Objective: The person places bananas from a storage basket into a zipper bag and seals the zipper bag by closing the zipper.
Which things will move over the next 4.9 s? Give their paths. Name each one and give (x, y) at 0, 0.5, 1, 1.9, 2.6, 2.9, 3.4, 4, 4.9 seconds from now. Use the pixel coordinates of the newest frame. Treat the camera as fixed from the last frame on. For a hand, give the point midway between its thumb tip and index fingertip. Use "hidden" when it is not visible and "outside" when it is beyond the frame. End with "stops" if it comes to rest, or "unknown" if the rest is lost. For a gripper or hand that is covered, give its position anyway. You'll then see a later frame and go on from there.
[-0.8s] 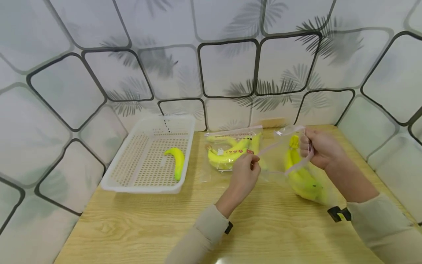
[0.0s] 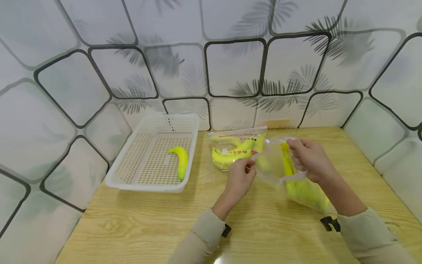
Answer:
clear zipper bag with pink seal holding bananas: (293, 175) (287, 175) (278, 173) (276, 173) stops
left hand: (254, 165) (253, 168) (247, 170) (245, 169) (220, 146) (193, 136) (184, 149) (189, 160) (185, 162)

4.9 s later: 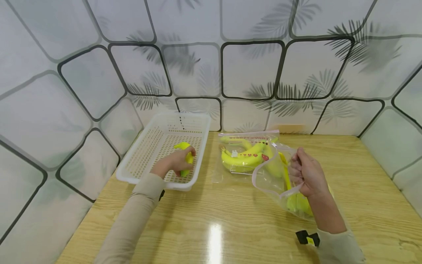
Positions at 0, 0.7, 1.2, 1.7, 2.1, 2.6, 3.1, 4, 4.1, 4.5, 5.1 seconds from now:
single yellow banana with green tip: (189, 157) (182, 150) (185, 138) (194, 138) (211, 144) (219, 145) (218, 148) (239, 166) (243, 168) (255, 173) (260, 177)
left hand: (194, 161) (188, 154) (192, 142) (202, 144) (216, 153) (223, 161) (223, 161) (244, 176) (247, 179) (258, 191) (256, 191)

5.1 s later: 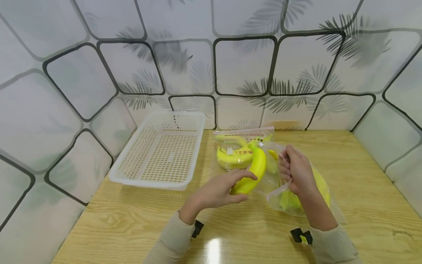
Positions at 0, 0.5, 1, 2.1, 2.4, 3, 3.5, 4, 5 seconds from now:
single yellow banana with green tip: (255, 172) (253, 180) (251, 183) (248, 183) (252, 182) (259, 183) (263, 181) (266, 183) (271, 187)
left hand: (252, 188) (241, 193) (242, 193) (232, 185) (234, 185) (240, 185) (245, 191) (246, 188) (242, 194)

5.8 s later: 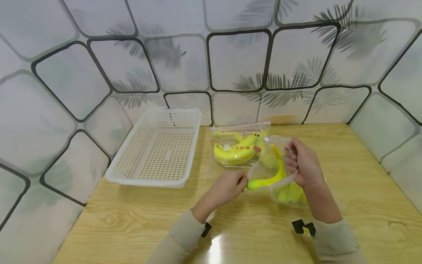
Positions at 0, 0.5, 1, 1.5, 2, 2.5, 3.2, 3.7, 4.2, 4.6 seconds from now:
clear zipper bag with pink seal holding bananas: (282, 178) (298, 166) (293, 154) (288, 161) (272, 162) (270, 166) (270, 167) (268, 166) (266, 164) (256, 161)
single yellow banana with green tip: (272, 180) (283, 166) (281, 158) hidden hidden hidden hidden hidden hidden hidden
left hand: (246, 181) (252, 151) (261, 121) (257, 122) (245, 120) (244, 137) (250, 166) (246, 161) (227, 149) (217, 134)
right hand: (291, 142) (327, 126) (338, 127) (333, 129) (308, 137) (300, 144) (304, 138) (289, 125) (313, 132) (311, 142)

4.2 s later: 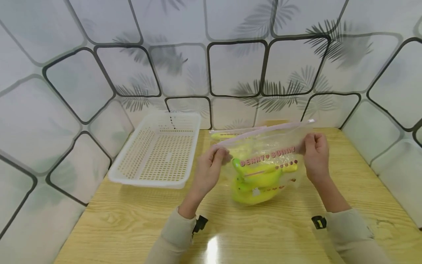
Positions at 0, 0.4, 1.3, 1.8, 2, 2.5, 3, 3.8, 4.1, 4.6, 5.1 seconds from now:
clear zipper bag with pink seal holding bananas: (262, 165) (253, 162) (254, 166) (256, 167) (254, 167) (251, 168) (254, 168) (251, 169) (252, 170) (253, 172) (255, 183)
left hand: (226, 151) (217, 137) (228, 147) (221, 143) (218, 141) (209, 140) (210, 138) (206, 138) (205, 136) (218, 135) (291, 140)
right hand: (306, 135) (304, 145) (301, 143) (304, 142) (302, 143) (301, 139) (306, 138) stops

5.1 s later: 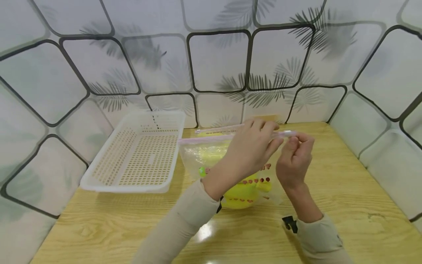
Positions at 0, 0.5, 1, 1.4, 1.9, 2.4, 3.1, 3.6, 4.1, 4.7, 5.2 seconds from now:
clear zipper bag with pink seal holding bananas: (243, 183) (244, 186) (244, 186) (243, 184) (244, 183) (242, 182) (241, 180) (238, 178) (237, 178) stops
left hand: (278, 135) (286, 137) (278, 139) (280, 139) (271, 140) (266, 143) (252, 146) (246, 152) (242, 150) (232, 147) (225, 143)
right hand: (293, 135) (293, 135) (294, 136) (289, 135) (290, 136) (286, 137) (283, 140) (279, 142) (286, 142) (289, 141) (291, 142)

